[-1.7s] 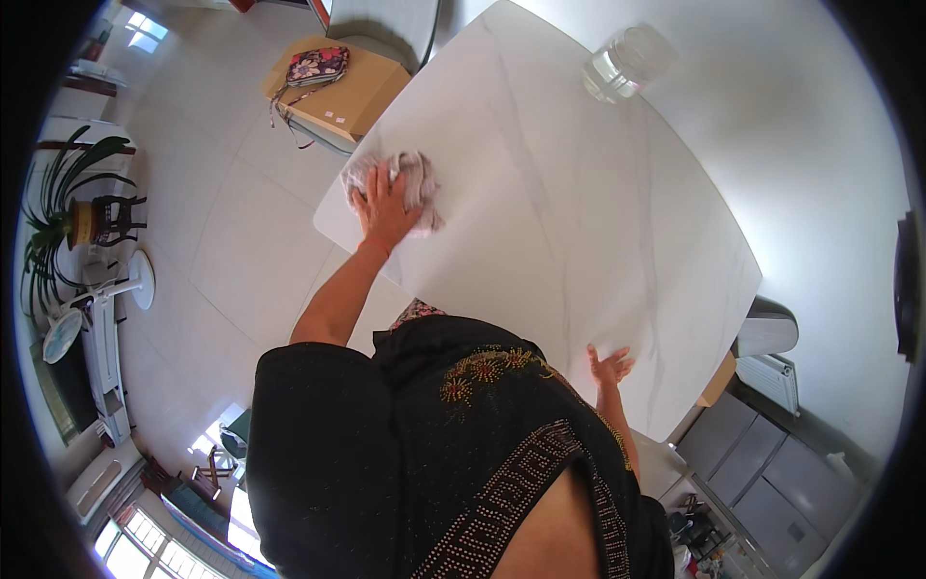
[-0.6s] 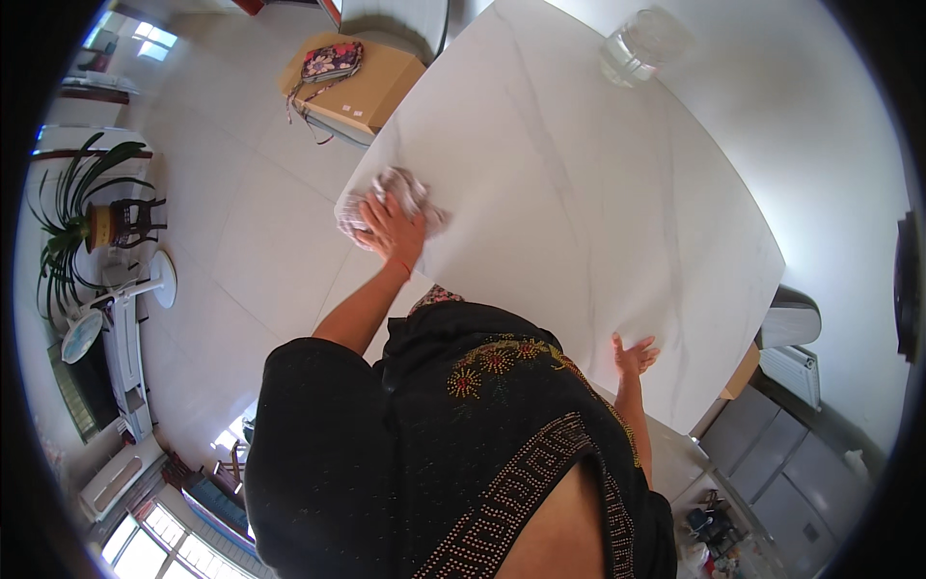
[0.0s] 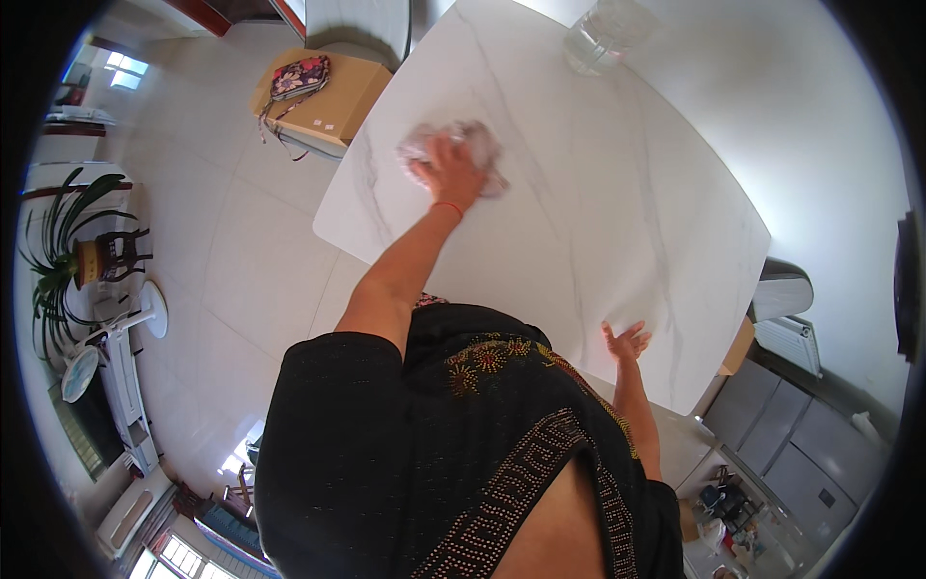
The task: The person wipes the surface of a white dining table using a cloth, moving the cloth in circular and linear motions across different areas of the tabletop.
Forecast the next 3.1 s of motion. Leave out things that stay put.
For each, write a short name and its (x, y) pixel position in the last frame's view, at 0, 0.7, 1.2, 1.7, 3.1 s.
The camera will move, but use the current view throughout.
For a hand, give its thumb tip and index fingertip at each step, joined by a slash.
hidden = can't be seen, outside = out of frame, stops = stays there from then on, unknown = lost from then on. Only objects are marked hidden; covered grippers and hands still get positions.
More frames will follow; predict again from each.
pinkish-gray striped cloth: (453, 156) (412, 161) (489, 234) (485, 252) (633, 299)
left hand: (487, 170)/(461, 143) (438, 177)/(418, 150) (474, 265)/(464, 219) (454, 291)/(416, 241) (455, 283)/(415, 236)

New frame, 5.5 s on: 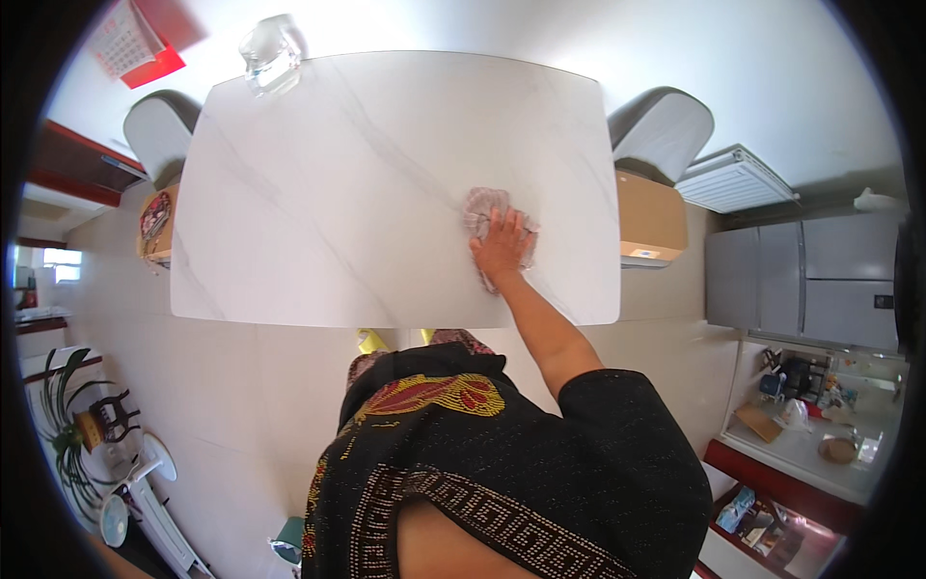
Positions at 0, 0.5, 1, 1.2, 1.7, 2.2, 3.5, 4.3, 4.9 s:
pinkish-gray striped cloth: (501, 227) (498, 232) (452, 279) (559, 271) (452, 240) (581, 284) (541, 228) (470, 236) (529, 187)
right hand: (476, 246)/(498, 214) (472, 244)/(495, 213) (452, 300)/(450, 266) (535, 278)/(550, 250) (437, 259)/(448, 226) (552, 290)/(574, 264) (518, 238)/(536, 212) (455, 250)/(464, 224) (508, 183)/(534, 167)

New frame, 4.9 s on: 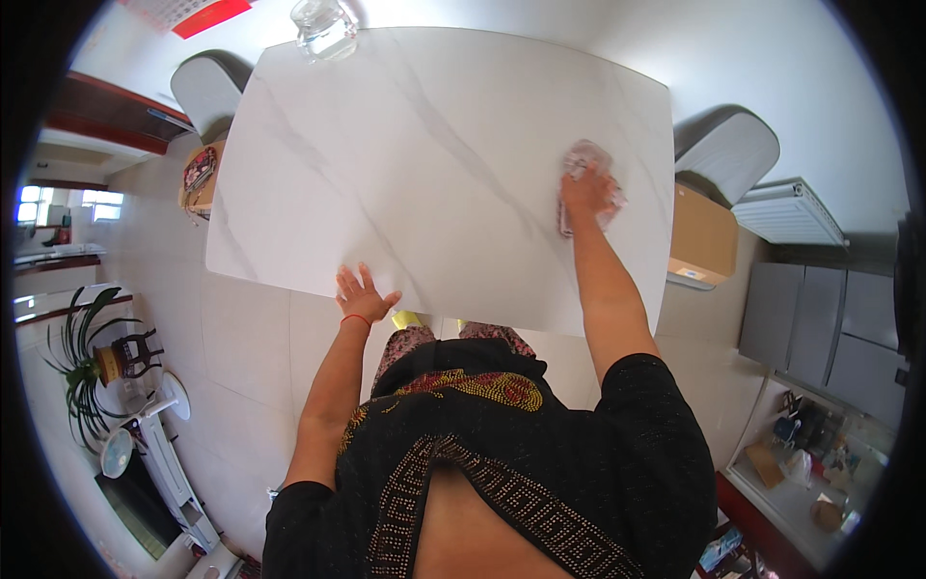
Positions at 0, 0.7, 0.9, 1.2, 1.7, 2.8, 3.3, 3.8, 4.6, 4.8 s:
pinkish-gray striped cloth: (589, 185) (477, 238) (532, 232) (471, 237) (462, 243) (342, 150) (458, 210) (316, 163) (356, 194) (282, 215)
right hand: (567, 179)/(596, 165) (464, 264)/(462, 228) (507, 250)/(521, 215) (455, 246)/(478, 206) (534, 258)/(573, 251) (513, 302)/(564, 276) (517, 303)/(568, 276) (522, 302)/(576, 276) (529, 298)/(581, 272) unknown

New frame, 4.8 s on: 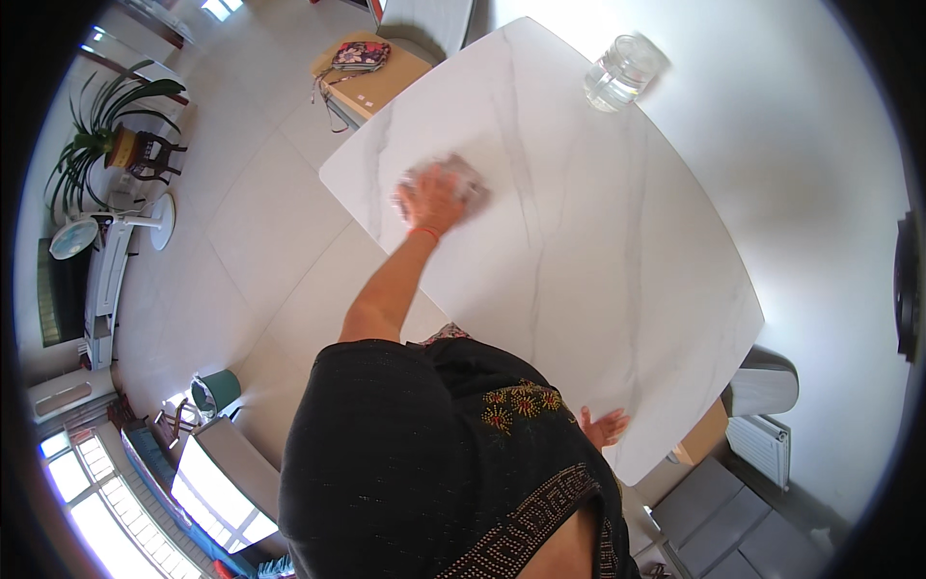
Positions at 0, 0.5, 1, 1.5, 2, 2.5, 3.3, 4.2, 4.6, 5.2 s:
pinkish-gray striped cloth: (444, 193) (511, 229) (493, 217) (435, 183) (537, 267) (544, 178) (520, 298) (572, 335) (614, 384) (622, 437)
left hand: (466, 199)/(454, 179) (525, 241)/(531, 219) (511, 239)/(508, 209) (458, 194)/(442, 167) (545, 295)/(556, 268) (567, 192)/(551, 163) (543, 323)/(539, 287) (584, 356)/(588, 321) (617, 404)/(628, 375) (616, 456)/(634, 438)

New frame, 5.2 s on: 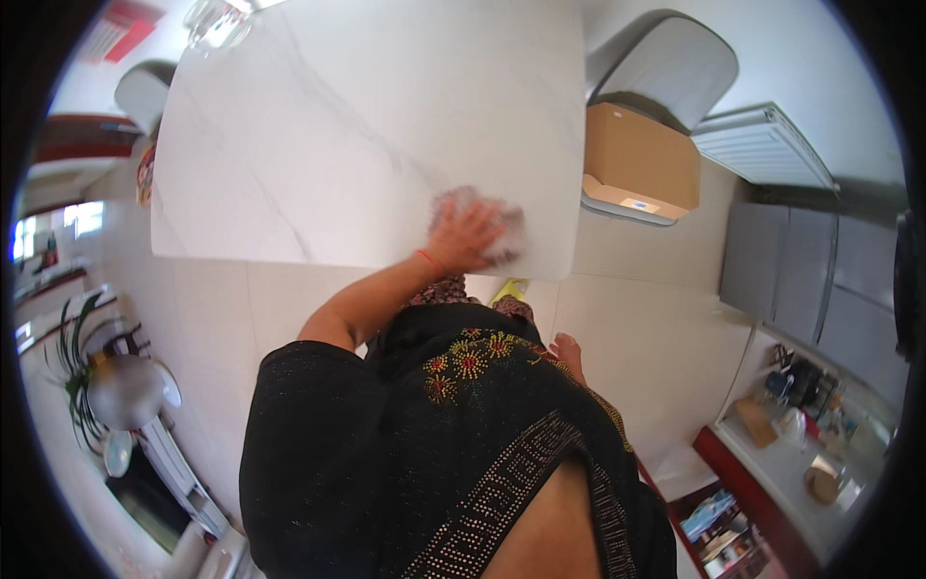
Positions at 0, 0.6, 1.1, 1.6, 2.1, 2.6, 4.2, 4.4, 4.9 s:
pinkish-gray striped cloth: (476, 229) (504, 207) (534, 216) (527, 214) (557, 112) (477, 99) (393, 129) (400, 195) (537, 90)
left hand: (495, 254)/(499, 220) (532, 221)/(515, 188) (510, 226)/(485, 192) (469, 225)/(432, 206) (498, 244)/(450, 224) (512, 244)/(452, 230) (525, 238)/(464, 226) (525, 245)/(462, 231) (518, 253)/(453, 240)
right hand: (561, 332)/(561, 332) (615, 330)/(611, 329) (616, 293)/(624, 283) (534, 259)/(512, 223) (551, 145)/(542, 110) (476, 137)/(464, 104) (392, 171)/(367, 144) (425, 223)/(390, 214) (542, 120)/(526, 89)

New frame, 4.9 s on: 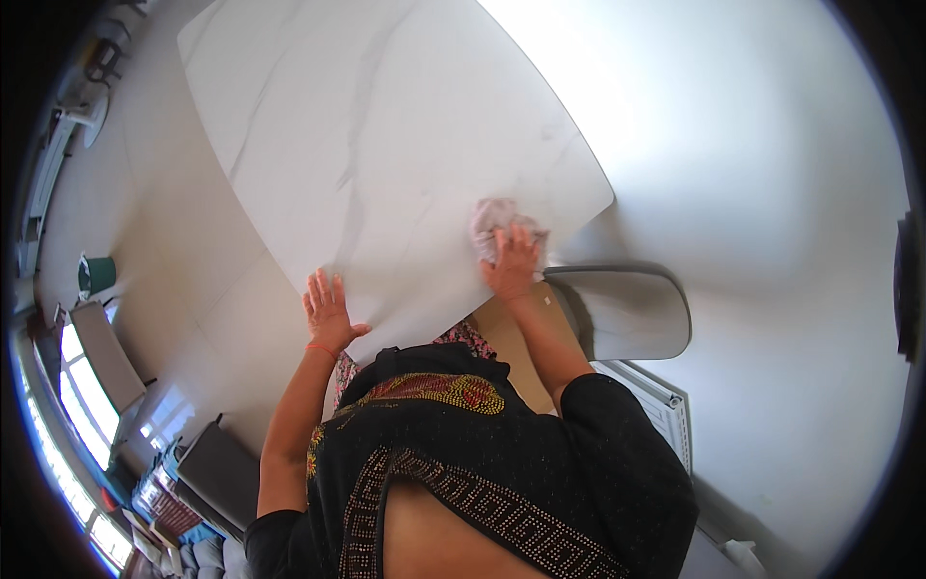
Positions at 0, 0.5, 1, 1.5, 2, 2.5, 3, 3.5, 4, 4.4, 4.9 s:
pinkish-gray striped cloth: (506, 237) (560, 167) (462, 253) (583, 204) (471, 112) (533, 101) (443, 102) (466, 27) (344, 71) (438, 14) (522, 111)
right hand: (485, 261)/(498, 229) (531, 162)/(562, 145) (449, 289)/(441, 253) (559, 197)/(582, 178) (446, 130)/(455, 98) (507, 98)/(524, 76) (427, 125)/(425, 90) (438, 15)/(460, 1) (328, 94)/(318, 67) (415, 10)/outside (502, 107)/(520, 87)

